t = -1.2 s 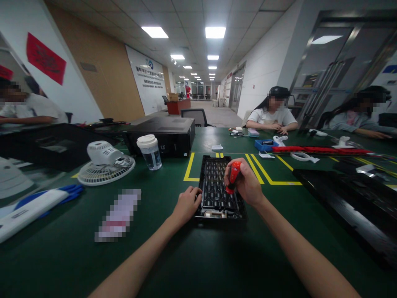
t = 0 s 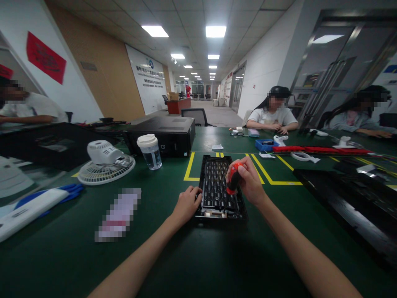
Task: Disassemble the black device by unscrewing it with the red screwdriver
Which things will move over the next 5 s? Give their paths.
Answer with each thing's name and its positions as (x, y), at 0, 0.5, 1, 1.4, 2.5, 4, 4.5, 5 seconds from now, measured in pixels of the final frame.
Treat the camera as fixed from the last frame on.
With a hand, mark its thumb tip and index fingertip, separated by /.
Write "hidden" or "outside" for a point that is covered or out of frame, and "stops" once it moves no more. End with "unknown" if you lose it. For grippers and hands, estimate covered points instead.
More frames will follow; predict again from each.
right hand: (239, 166)/(238, 169) (236, 169)/(239, 171) (235, 169)/(241, 171) (232, 170)/(242, 171) (229, 171)/(243, 173) (236, 166)/(226, 163) (236, 168)/(228, 163) (237, 169)/(231, 164)

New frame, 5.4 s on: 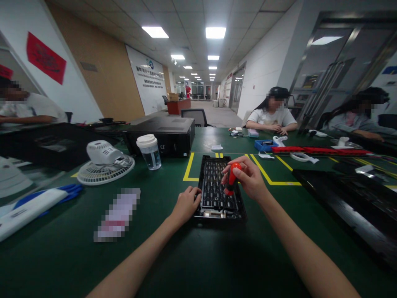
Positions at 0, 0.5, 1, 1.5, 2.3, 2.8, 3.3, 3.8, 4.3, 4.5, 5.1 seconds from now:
red and black screwdriver: (231, 184) (231, 185) (232, 185) (232, 184) (232, 184) (233, 184) (233, 183) (233, 182) (235, 180) (237, 177) (240, 177)
left hand: (201, 194)/(202, 194) (201, 194)/(202, 194) (201, 194)/(203, 194) (201, 194)/(202, 194) (201, 194)/(203, 194) (201, 194)/(203, 194) (201, 194)/(203, 194) (201, 194)/(203, 194) (203, 195)/(202, 194) (206, 193)/(206, 188) (217, 199)/(218, 198)
right hand: (235, 170)/(232, 165) (233, 172)/(233, 166) (233, 172)/(235, 167) (233, 172)/(237, 167) (230, 171)/(237, 168) (231, 170)/(238, 168) (230, 168)/(238, 167) (230, 166)/(238, 165) (234, 160)/(236, 159) (243, 154)/(239, 154) (253, 154)/(247, 155)

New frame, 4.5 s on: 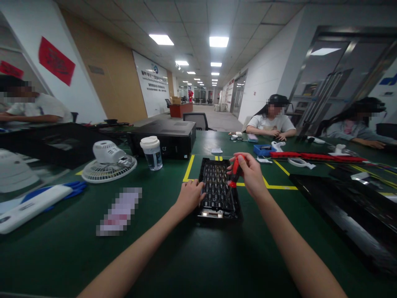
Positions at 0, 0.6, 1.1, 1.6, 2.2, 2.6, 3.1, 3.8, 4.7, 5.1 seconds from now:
red and black screwdriver: (234, 177) (237, 178) (243, 174) (243, 174) (245, 175) (245, 176) (243, 179) (243, 182) (235, 180) (220, 176)
left hand: (205, 194)/(205, 188) (215, 199)/(216, 199) (212, 196)/(213, 194) (211, 204)/(213, 200) (213, 205)/(212, 199) (213, 206)/(212, 200) (213, 207)/(212, 200) (213, 209)/(214, 201) (196, 196)/(194, 192) (197, 197)/(196, 199)
right hand: (239, 156)/(236, 156) (249, 157)/(243, 157) (260, 151)/(254, 156) (259, 150)/(255, 157) (266, 150)/(263, 156) (264, 150)/(260, 157) (263, 154)/(258, 159) (267, 158)/(260, 164) (251, 157)/(248, 162) (227, 151)/(225, 157)

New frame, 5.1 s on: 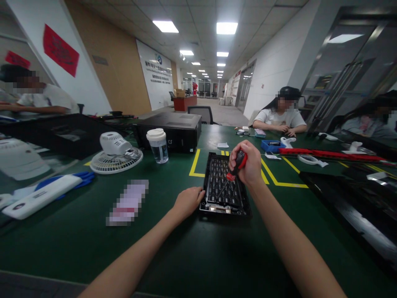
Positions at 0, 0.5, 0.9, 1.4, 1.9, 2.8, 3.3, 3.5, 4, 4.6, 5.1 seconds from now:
red and black screwdriver: (234, 171) (220, 174) (217, 175) (216, 175) (215, 176) stops
right hand: (242, 145)/(240, 152) (221, 149)/(220, 156) (218, 152)/(217, 158) (217, 152)/(216, 159) (216, 153)/(215, 160) (222, 157)/(213, 160) (219, 158)/(212, 162) (218, 158)/(212, 163) (217, 159)/(213, 164) (216, 159)/(217, 163) (214, 159)/(221, 164)

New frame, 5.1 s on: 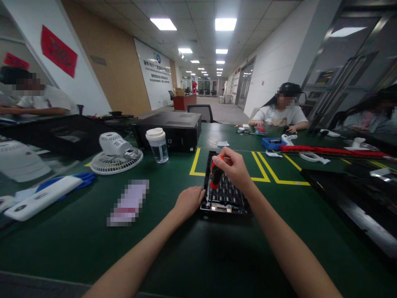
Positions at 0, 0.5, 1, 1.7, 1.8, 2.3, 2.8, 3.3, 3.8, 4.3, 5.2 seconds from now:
right hand: (213, 159)/(221, 163) (213, 158)/(225, 164) (213, 157)/(228, 164) (212, 158)/(208, 160) (211, 157)/(205, 156) (220, 155)/(213, 164) (220, 158)/(214, 163) (220, 159)/(214, 162) (219, 160)/(215, 161) (218, 160)/(218, 162) (216, 160)/(223, 163)

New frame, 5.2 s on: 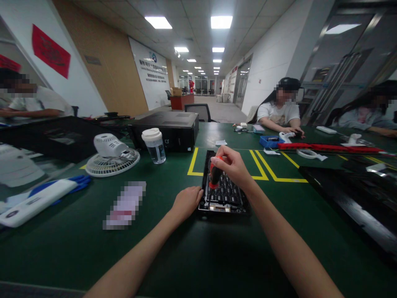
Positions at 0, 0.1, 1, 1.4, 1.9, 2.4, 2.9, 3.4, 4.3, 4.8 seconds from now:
right hand: (212, 159)/(220, 162) (211, 159)/(220, 163) (209, 159)/(223, 163) (210, 157)/(225, 163) (210, 155)/(226, 163) (214, 155)/(224, 163) (208, 157)/(202, 154) (207, 161)/(209, 165) stops

